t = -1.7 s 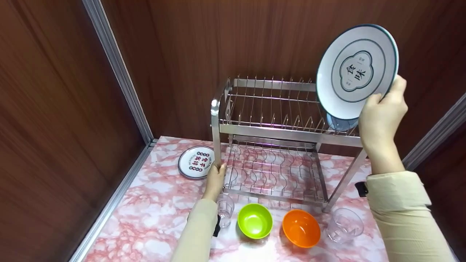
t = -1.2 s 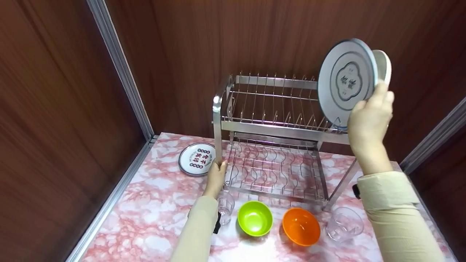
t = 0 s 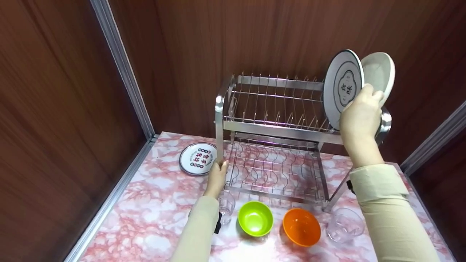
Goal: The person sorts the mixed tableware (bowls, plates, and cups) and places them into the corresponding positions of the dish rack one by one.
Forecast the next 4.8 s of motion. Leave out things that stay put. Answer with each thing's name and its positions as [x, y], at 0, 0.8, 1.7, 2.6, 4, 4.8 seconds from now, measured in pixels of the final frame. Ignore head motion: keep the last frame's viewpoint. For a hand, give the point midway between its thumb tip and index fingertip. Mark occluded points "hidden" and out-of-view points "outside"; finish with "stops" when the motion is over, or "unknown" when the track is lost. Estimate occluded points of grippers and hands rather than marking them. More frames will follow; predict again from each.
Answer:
left hand: [231, 159] [231, 159] [231, 160] [231, 160] [231, 161] [224, 168]
right hand: [365, 93] [360, 102] [365, 100] [366, 102] [359, 122] [374, 169]

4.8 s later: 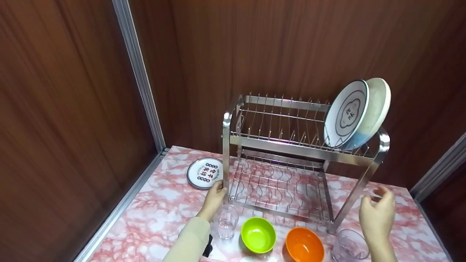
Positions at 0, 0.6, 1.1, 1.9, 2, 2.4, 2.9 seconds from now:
left hand: [229, 182] [228, 183] [220, 185] [206, 188] [206, 187] [207, 184] unknown
right hand: [376, 188] [355, 184] [354, 188] stops

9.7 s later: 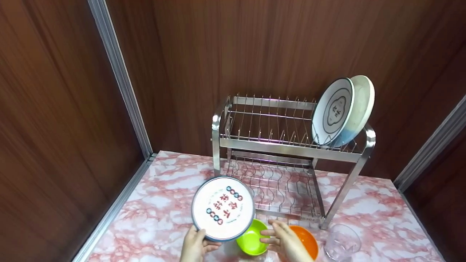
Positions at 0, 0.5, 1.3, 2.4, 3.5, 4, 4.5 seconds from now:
small white plate with red characters: [224, 209] [254, 211] [291, 201] [343, 167] [355, 116] [353, 104] [338, 105]
left hand: [209, 223] [240, 220] [239, 195] [224, 168] stops
right hand: [274, 218] [277, 224] [312, 218] [362, 187] [374, 137] [374, 122] [363, 118]

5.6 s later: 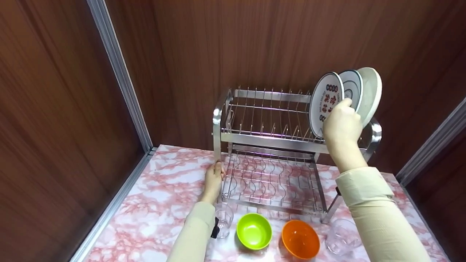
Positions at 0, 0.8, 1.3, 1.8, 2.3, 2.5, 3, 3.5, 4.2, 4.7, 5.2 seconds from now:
right hand: [345, 108] [341, 113] [340, 113] [340, 115] [343, 118] [342, 118] [342, 118] [344, 117] [350, 134] [378, 172] [389, 225]

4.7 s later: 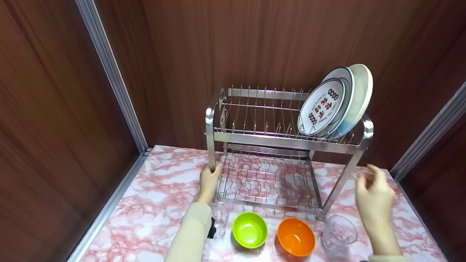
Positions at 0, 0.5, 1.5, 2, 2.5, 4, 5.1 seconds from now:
clear plastic cup: [339, 233] [339, 233] [339, 234] [339, 233] [341, 239] [304, 198] [261, 160]
right hand: [370, 168] [383, 220] [344, 237] [340, 239] [343, 245] [312, 201] [270, 163]

